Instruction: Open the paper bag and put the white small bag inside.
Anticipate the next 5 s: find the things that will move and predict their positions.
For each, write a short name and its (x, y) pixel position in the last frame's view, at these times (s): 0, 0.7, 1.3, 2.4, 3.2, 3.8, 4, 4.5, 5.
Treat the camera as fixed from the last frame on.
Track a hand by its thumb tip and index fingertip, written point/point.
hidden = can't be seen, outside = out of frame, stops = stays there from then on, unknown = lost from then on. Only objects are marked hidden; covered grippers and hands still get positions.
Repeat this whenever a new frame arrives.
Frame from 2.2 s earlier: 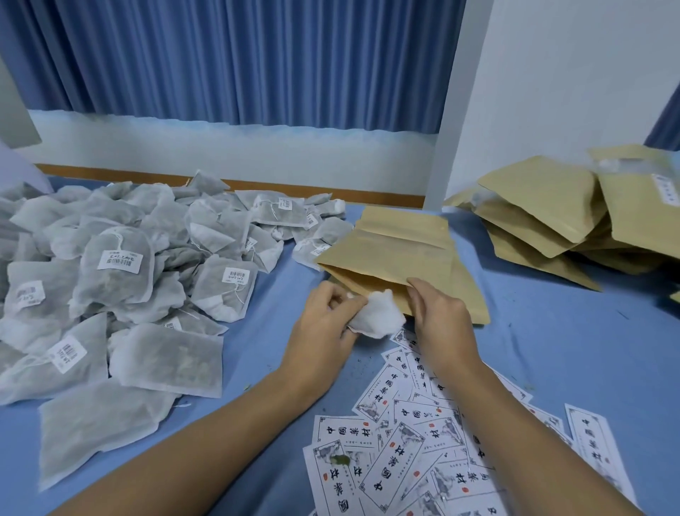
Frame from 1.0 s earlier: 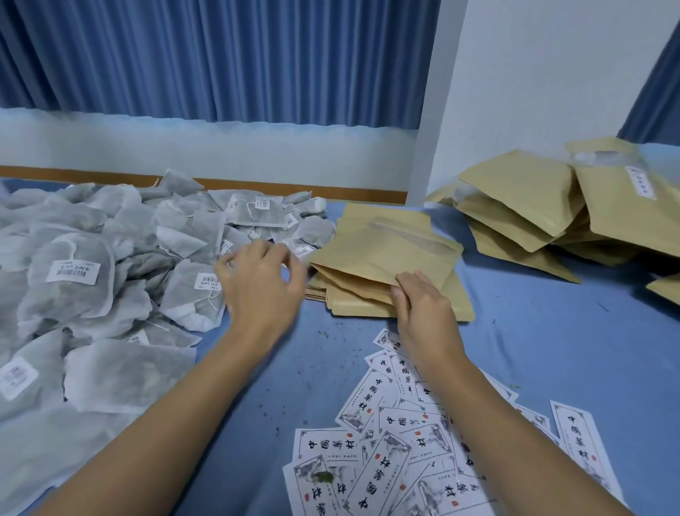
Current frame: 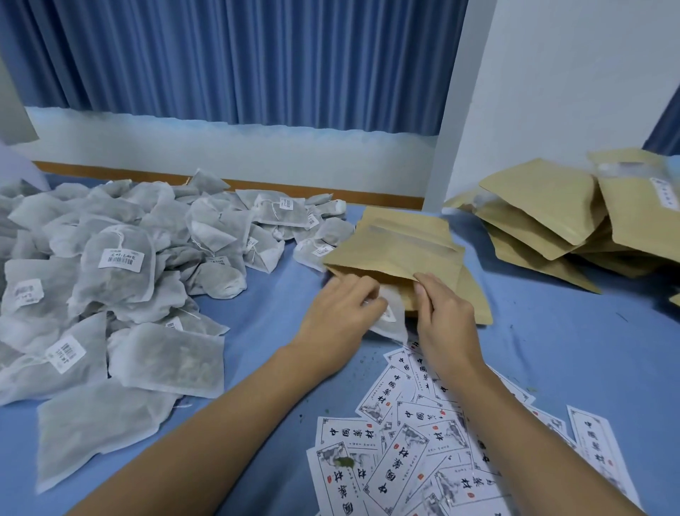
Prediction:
kraft paper bag with window: (395, 253) (371, 265) (421, 253) (425, 256) (391, 250) (422, 254) (418, 256) (412, 255) (418, 253)
small white sachet: (313, 253) (313, 253) (347, 248) (396, 278) hidden hidden hidden hidden hidden
small white sachet: hidden hidden hidden hidden hidden hidden hidden (278, 259) (339, 244)
small white sachet: (262, 249) (262, 249) (262, 249) (262, 249) (262, 249) (262, 249) (262, 249) (311, 269) hidden
white sachet with barcode tag: (116, 268) (116, 268) (116, 268) (116, 268) (116, 268) (116, 268) (116, 268) (150, 303) (216, 345)
flat white sachet: (168, 360) (168, 360) (168, 360) (168, 360) (168, 360) (168, 360) (168, 360) (210, 397) (250, 435)
left hand: (357, 306)/(373, 302) (385, 287)/(382, 293) (353, 241)/(357, 229) (378, 302)/(396, 289) (400, 264)/(388, 263) (321, 206)/(319, 204) (252, 213)/(226, 198) (296, 274)/(277, 270) (347, 260)/(338, 253)
right hand: (420, 286)/(410, 280) (404, 290)/(396, 272) (444, 281)/(437, 273) (440, 285)/(428, 280) (416, 283)/(410, 269) (447, 286)/(441, 287) (442, 288)/(437, 287) (433, 288)/(426, 287) (437, 287)/(429, 284)

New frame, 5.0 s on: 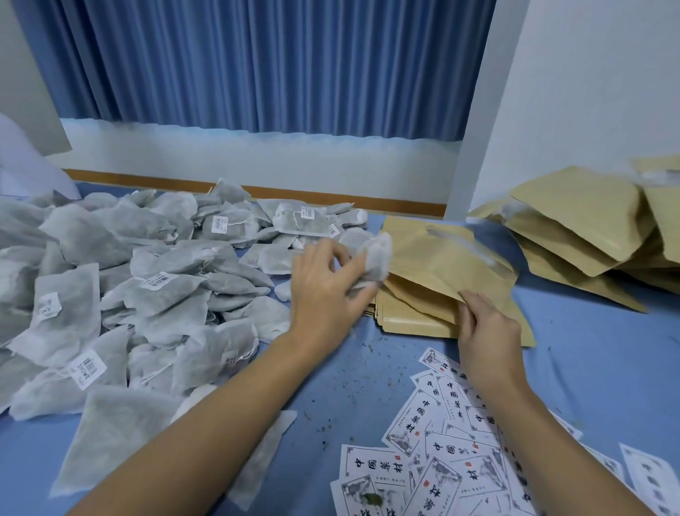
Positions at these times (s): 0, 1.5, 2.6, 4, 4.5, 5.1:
kraft paper bag with window: (446, 268) (441, 264) (442, 265) (442, 269) (413, 283) (427, 298)
left hand: (373, 275)/(363, 268) (433, 310)/(428, 292) (405, 309)/(415, 299) (449, 303)/(436, 327) (370, 282)/(392, 296) (360, 293)/(391, 294)
right hand: (467, 305)/(458, 301) (469, 300)/(453, 298) (473, 302)/(460, 303) (481, 297)/(469, 286) (456, 294)/(436, 300) (483, 328)/(477, 329)

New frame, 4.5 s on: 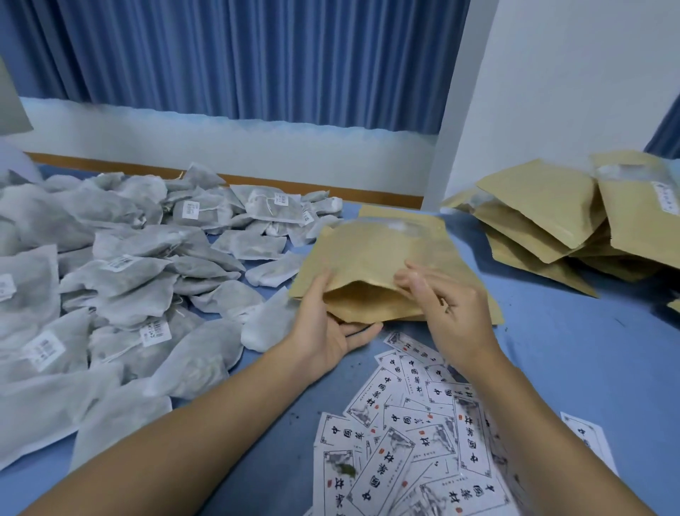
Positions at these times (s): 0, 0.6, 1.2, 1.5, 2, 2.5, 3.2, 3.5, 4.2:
kraft paper bag with window: (377, 266) (390, 280) (373, 286) (377, 285) (375, 284) (379, 285) (392, 288) (391, 290) (408, 287)
left hand: (337, 266)/(359, 279) (326, 275)/(357, 277) (404, 316)/(407, 320) (423, 316)/(416, 320) (413, 314)/(404, 320) (409, 316)/(403, 319) (412, 314)/(403, 311) (414, 316)/(407, 322) (406, 312)/(398, 313)
right hand: (415, 275)/(398, 282) (440, 308)/(436, 309) (428, 317)/(432, 321) (435, 315)/(444, 331) (430, 316)/(428, 322) (433, 318)/(432, 318) (428, 316)/(435, 330) (422, 318)/(425, 328) (438, 312)/(437, 320)

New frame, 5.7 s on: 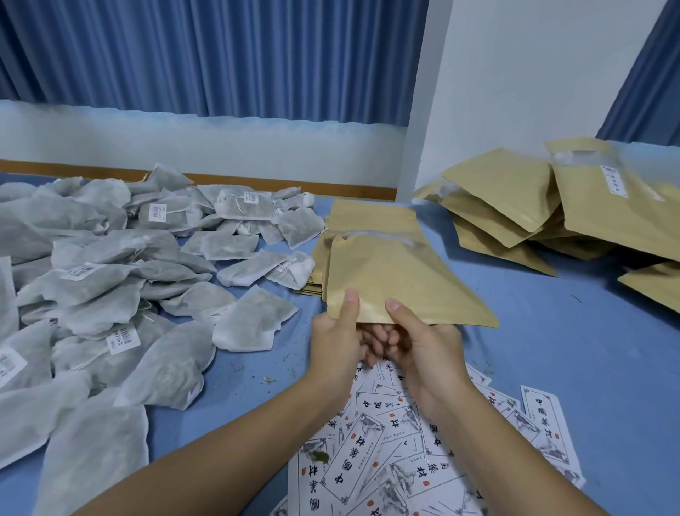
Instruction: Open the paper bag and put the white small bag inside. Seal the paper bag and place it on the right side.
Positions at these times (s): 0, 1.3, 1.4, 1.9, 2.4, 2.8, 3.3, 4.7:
kraft paper bag with window: (398, 280) (611, 196) (605, 221) (584, 284) stops
kraft paper bag with window: (433, 264) (433, 264) (433, 264) (414, 262) (394, 267) (385, 265) (387, 274) (379, 283)
left hand: (354, 290)/(382, 331) (511, 225)/(491, 206) (499, 251)/(502, 251) (445, 310)/(430, 265) (383, 302)/(361, 289) (345, 296)/(356, 295) (357, 301)/(353, 303) (375, 305)/(385, 332)
right hand: (387, 304)/(387, 320) (593, 228)/(585, 224) (562, 244)/(551, 248) (453, 295)/(440, 286) (404, 314)/(404, 307) (405, 303)/(401, 301) (390, 312)/(384, 314) (370, 340)/(364, 305)

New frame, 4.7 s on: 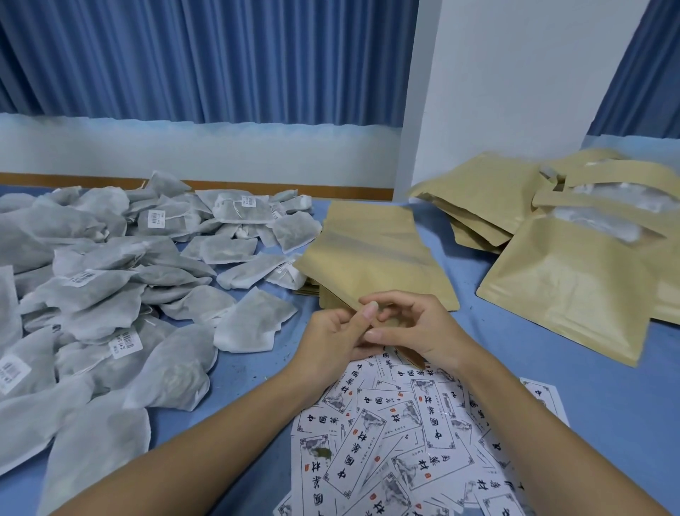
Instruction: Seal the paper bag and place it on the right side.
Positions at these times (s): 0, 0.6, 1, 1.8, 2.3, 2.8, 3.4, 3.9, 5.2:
kraft paper bag with window: (372, 277) (376, 274) (371, 267) (376, 257) (376, 243) (369, 232) (360, 258) (347, 262) (356, 262)
left hand: (373, 302)/(384, 328) (378, 308)/(389, 319) (365, 314)/(379, 329) (358, 330)/(369, 345) (351, 291)/(364, 296) (389, 305)/(386, 289) (409, 310)/(415, 279) (443, 416)/(439, 372) (355, 315)/(359, 301)
right hand: (369, 337)/(362, 303) (377, 323)/(368, 303) (372, 316)/(374, 319) (412, 290)/(394, 283) (406, 304)/(387, 265) (416, 311)/(397, 256) (421, 275)/(403, 246) (401, 287)/(387, 265) (390, 297)/(375, 272)

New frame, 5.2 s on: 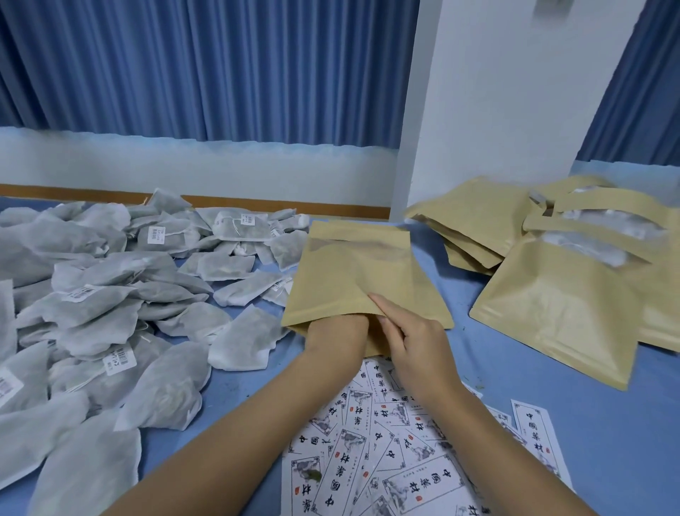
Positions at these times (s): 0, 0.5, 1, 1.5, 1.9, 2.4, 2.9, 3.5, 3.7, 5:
kraft paper bag with window: (351, 282) (348, 287) (366, 279) (363, 282) (376, 285) (357, 282) (362, 280) (370, 264) (368, 263) (359, 282)
small white sachet: (244, 340) (244, 340) (220, 329) (238, 337) (320, 307) (373, 349) (369, 330) hidden hidden hidden
small white sachet: (278, 291) (278, 291) (278, 291) (281, 290) (269, 306) (269, 306) (269, 306) (269, 306) (269, 306) (281, 287)
printed white label card: hidden hidden hidden (365, 263) (362, 265) (360, 260) (369, 262) (377, 251) hidden hidden
left hand: (349, 334)/(354, 320) (379, 317)/(380, 322) (279, 318)/(261, 295) (295, 333)/(288, 307) (326, 318)/(318, 270) (369, 370)/(373, 340) (347, 352)/(367, 328) (370, 316)/(377, 318) (369, 288)/(369, 278) (278, 293)/(268, 287)
right hand: (384, 317)/(370, 292) (387, 318)/(374, 296) (404, 313)/(397, 294) (401, 314)/(390, 299) (399, 313)/(385, 302) (393, 315)/(383, 309) (394, 313)/(386, 309) (400, 308)/(386, 291) (395, 309)/(385, 292) (400, 314)/(388, 292)

